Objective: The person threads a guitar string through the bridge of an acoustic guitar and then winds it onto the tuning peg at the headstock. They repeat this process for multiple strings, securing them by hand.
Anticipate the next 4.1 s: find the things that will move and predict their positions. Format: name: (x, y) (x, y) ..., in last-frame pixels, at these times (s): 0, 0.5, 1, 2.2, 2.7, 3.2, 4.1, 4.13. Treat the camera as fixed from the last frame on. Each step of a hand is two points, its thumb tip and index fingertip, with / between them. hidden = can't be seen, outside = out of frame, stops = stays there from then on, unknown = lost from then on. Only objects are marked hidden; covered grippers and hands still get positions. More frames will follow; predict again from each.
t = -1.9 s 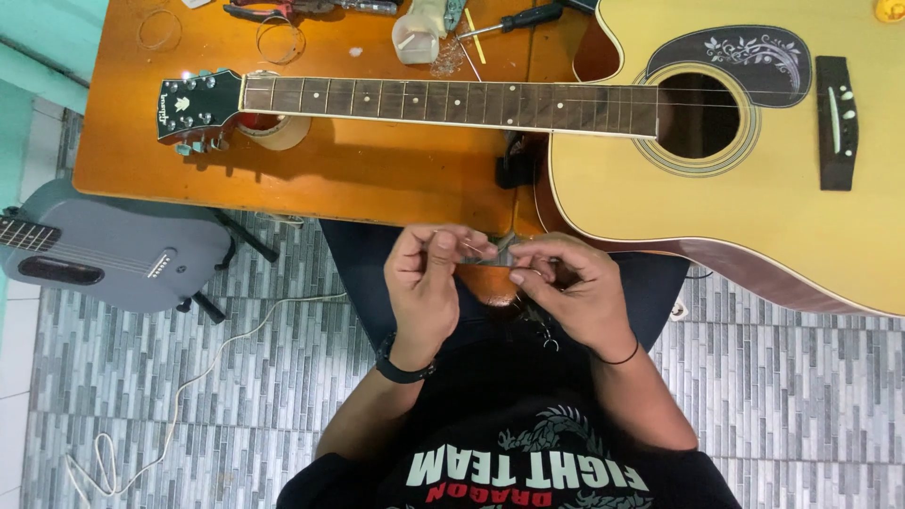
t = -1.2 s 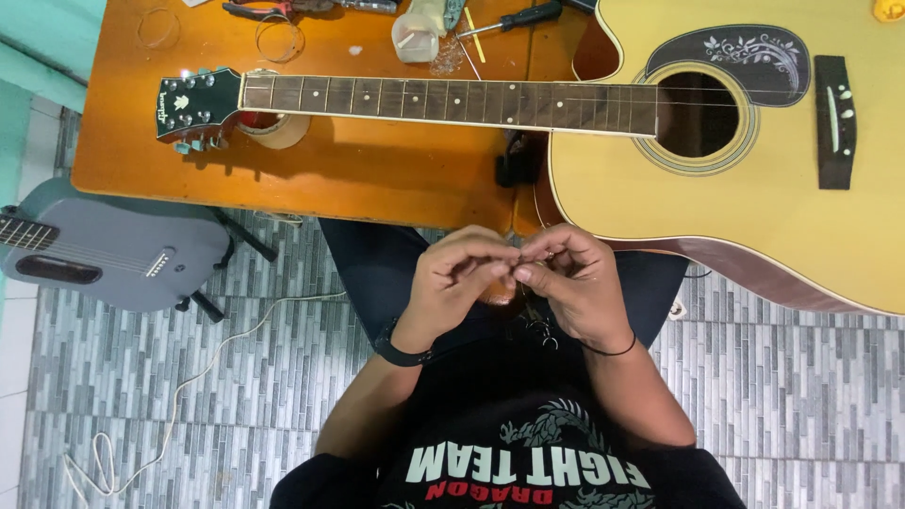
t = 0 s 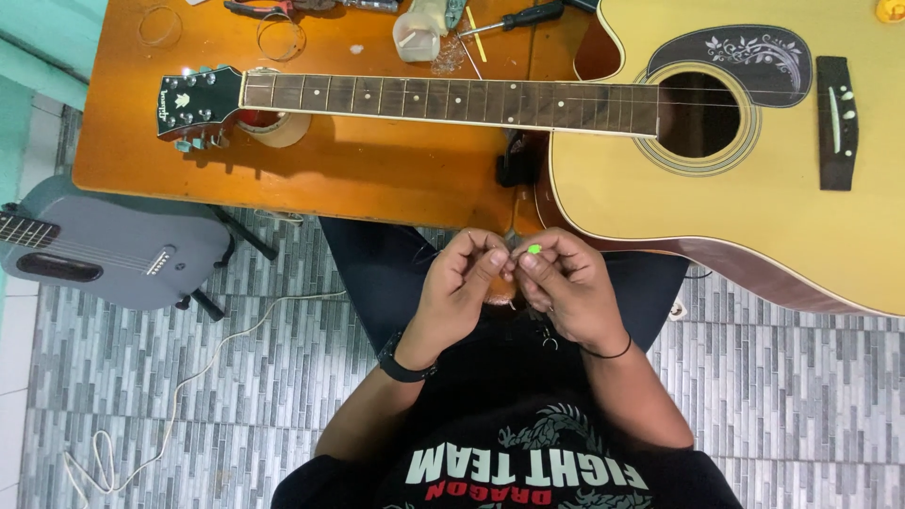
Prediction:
thin guitar string with green tag: (513, 254) (512, 252) (496, 257) (509, 280) (507, 284) (504, 279) (513, 279) (513, 280)
left hand: (498, 250)/(505, 255) (492, 247)/(508, 240) (457, 227)/(464, 239) (511, 268)/(510, 279) (506, 277)/(508, 274) (502, 275)/(503, 283) (503, 276)/(497, 280) (502, 274)/(496, 279)
right hand: (523, 254)/(516, 252) (527, 249)/(520, 253) (515, 253)/(510, 245) (507, 274)/(503, 262) (517, 269)/(520, 261) (508, 278)/(511, 276) (537, 245)/(544, 250) (535, 247)/(542, 250)

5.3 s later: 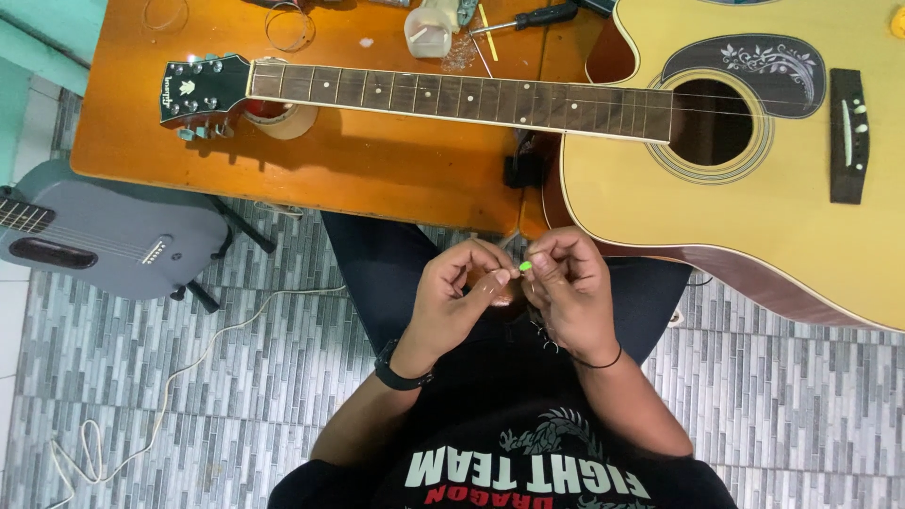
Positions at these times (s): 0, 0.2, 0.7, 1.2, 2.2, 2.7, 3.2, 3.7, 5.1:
thin guitar string with green tag: (518, 277) (513, 266) (502, 238) (504, 215) (550, 251) (530, 255) (520, 271) (554, 260) (510, 235)
left hand: (510, 272)/(503, 282) (506, 267)/(500, 277) (399, 212)/(427, 240) (307, 185)/(333, 211) (439, 277)/(446, 175) (397, 239)/(287, 166) (256, 199)/(257, 172) (404, 227)/(387, 169) (408, 241)/(409, 189)
right hand: (537, 250)/(535, 246) (526, 257)/(524, 253) (593, 221)/(564, 230) (668, 255)/(650, 271) (657, 270)/(652, 266) (742, 282)/(737, 276) (819, 271)/(814, 259) (734, 271)/(760, 259) (613, 225)/(597, 216)

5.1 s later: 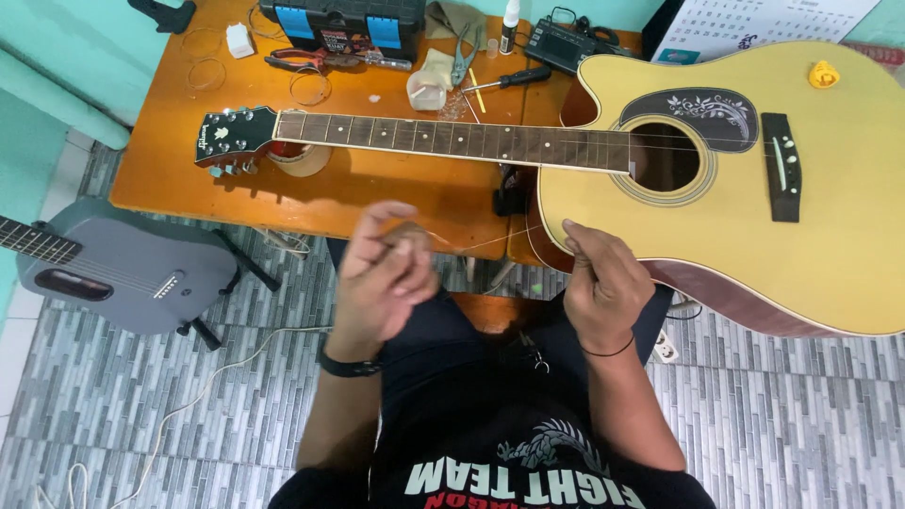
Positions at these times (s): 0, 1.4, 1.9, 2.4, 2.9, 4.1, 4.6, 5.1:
thin guitar string with green tag: (492, 240) (482, 287) (486, 287) (488, 281) (479, 278) (470, 289) (565, 307) (427, 256)
left hand: (406, 244)/(407, 201) (429, 290)/(443, 270) (426, 284)/(445, 266) (416, 284)/(415, 264) (370, 308)/(377, 330) (254, 230)/(232, 227) (360, 194)/(365, 181) (274, 186)/(281, 188)
right hand: (579, 234)/(564, 224) (501, 297)/(480, 278) (503, 294)/(496, 291) (513, 288)/(506, 289) (503, 282)/(493, 277) (540, 315)/(512, 298) (605, 357)/(584, 359) (598, 291)/(577, 305)

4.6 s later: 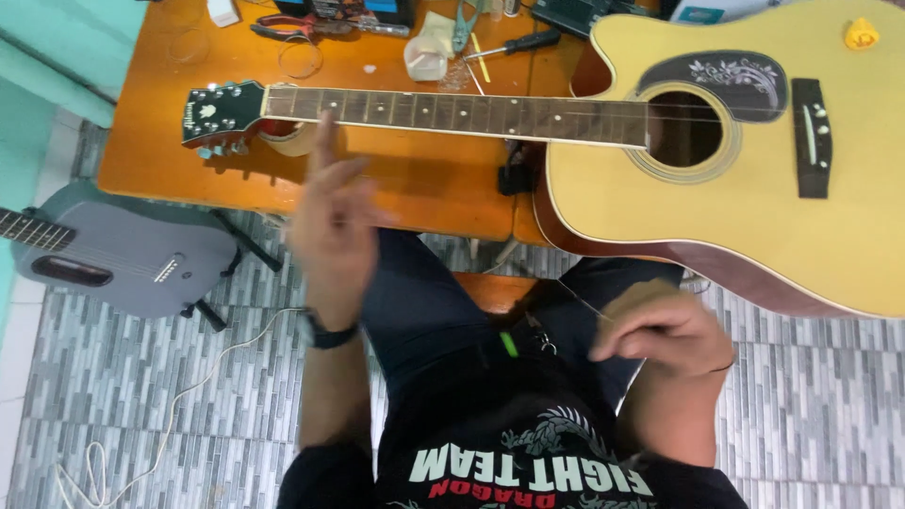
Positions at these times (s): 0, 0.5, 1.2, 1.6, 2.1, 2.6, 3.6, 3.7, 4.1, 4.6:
thin guitar string with green tag: (577, 297) (429, 242) (519, 279) (474, 228) (424, 200) (569, 257) (594, 253) (608, 249) (729, 166) (830, 86)
left hand: (355, 178)/(361, 164) (263, 170)/(272, 171) (511, 296)/(514, 277) (300, 139)/(316, 166) (193, 149)/(200, 149) (563, 264)/(555, 268) (587, 255)/(591, 254) (599, 250)/(602, 250) (714, 159)/(702, 163) (829, 74)/(812, 79)
right hand: (620, 351)/(597, 351) (612, 278)/(589, 292) (532, 285)/(538, 303) (629, 307)/(602, 313) (657, 259)/(645, 246) (580, 272)/(587, 239) (613, 254)/(602, 250) (619, 250)/(611, 246) (759, 168)/(765, 165) (849, 116)/(841, 115)

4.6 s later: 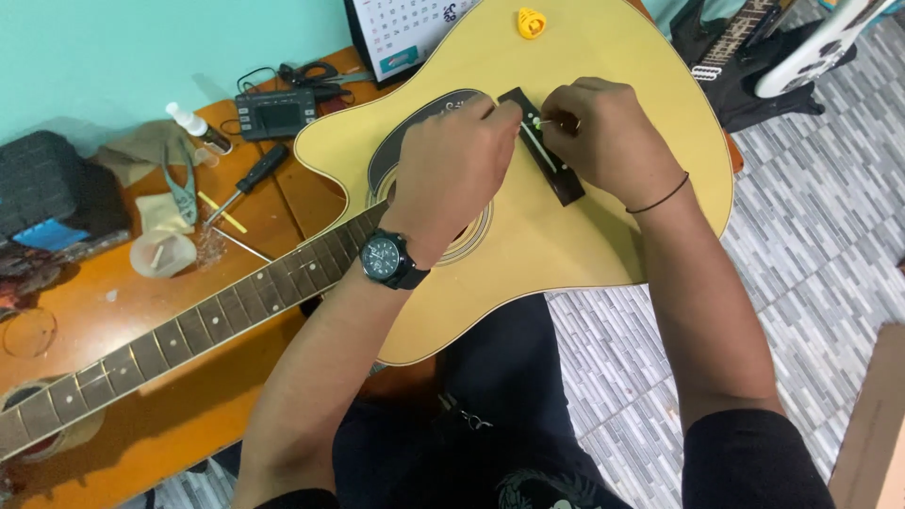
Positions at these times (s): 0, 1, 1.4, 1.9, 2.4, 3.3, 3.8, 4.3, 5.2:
thin guitar string with green tag: (523, 120) (537, 124) (532, 119) (443, 187) (310, 293) (195, 327) (291, 281) (394, 246) (415, 314)
white bridge pin: (157, 256) (157, 256) (157, 256) (157, 256) (157, 256) (184, 234) (209, 213) (543, 106) (549, 124)
left hand: (510, 125)/(500, 134) (519, 126)/(511, 126) (488, 140)/(506, 135) (401, 203)/(402, 205) (284, 275)/(282, 282) (174, 330)/(180, 330) (293, 308)/(207, 251) (508, 125)/(524, 109) (527, 137)/(522, 137)
right hand: (559, 125)/(552, 128) (554, 114)/(565, 121) (552, 118)/(556, 123) (539, 127)/(539, 133) (192, 254)/(207, 249) (164, 253)/(180, 249) (215, 216)/(225, 213) (553, 105)/(548, 107) (563, 127)/(551, 113)

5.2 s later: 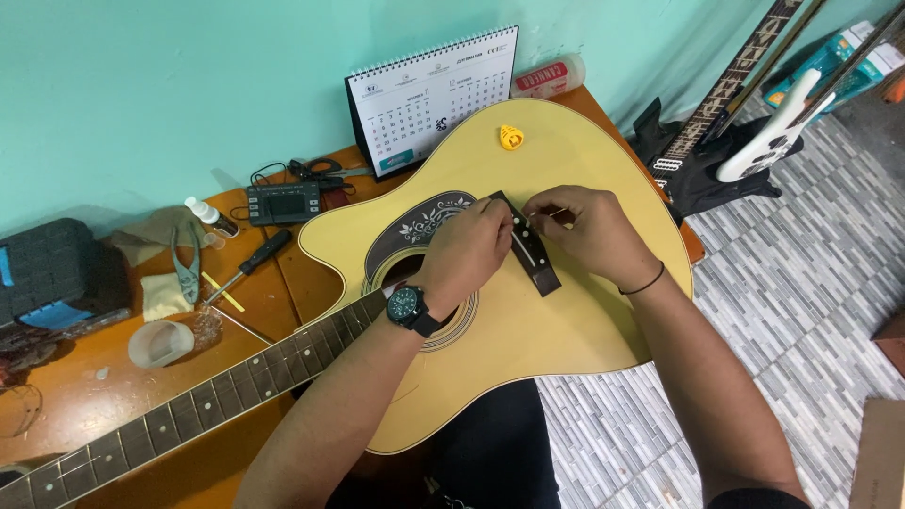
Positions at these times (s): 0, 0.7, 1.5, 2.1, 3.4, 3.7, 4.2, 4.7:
thin guitar string with green tag: (402, 392) (402, 394) (403, 391) (404, 392) (360, 339) (312, 361) (76, 435) outside
white bridge pin: (526, 219) (526, 221) (522, 222) (517, 220) (511, 216) (477, 237) (374, 302) hidden
left hand: (507, 229)/(503, 228) (504, 222)/(503, 219) (504, 225)/(505, 221) (502, 224)/(504, 221) (472, 223)/(479, 220) (434, 237)/(433, 235) outside outside
right hand: (538, 222)/(527, 210) (539, 222)/(530, 210) (538, 222)/(532, 212) (535, 228)/(527, 220) (532, 213)/(525, 204) (475, 234)/(450, 224) (159, 388)/(170, 384) outside

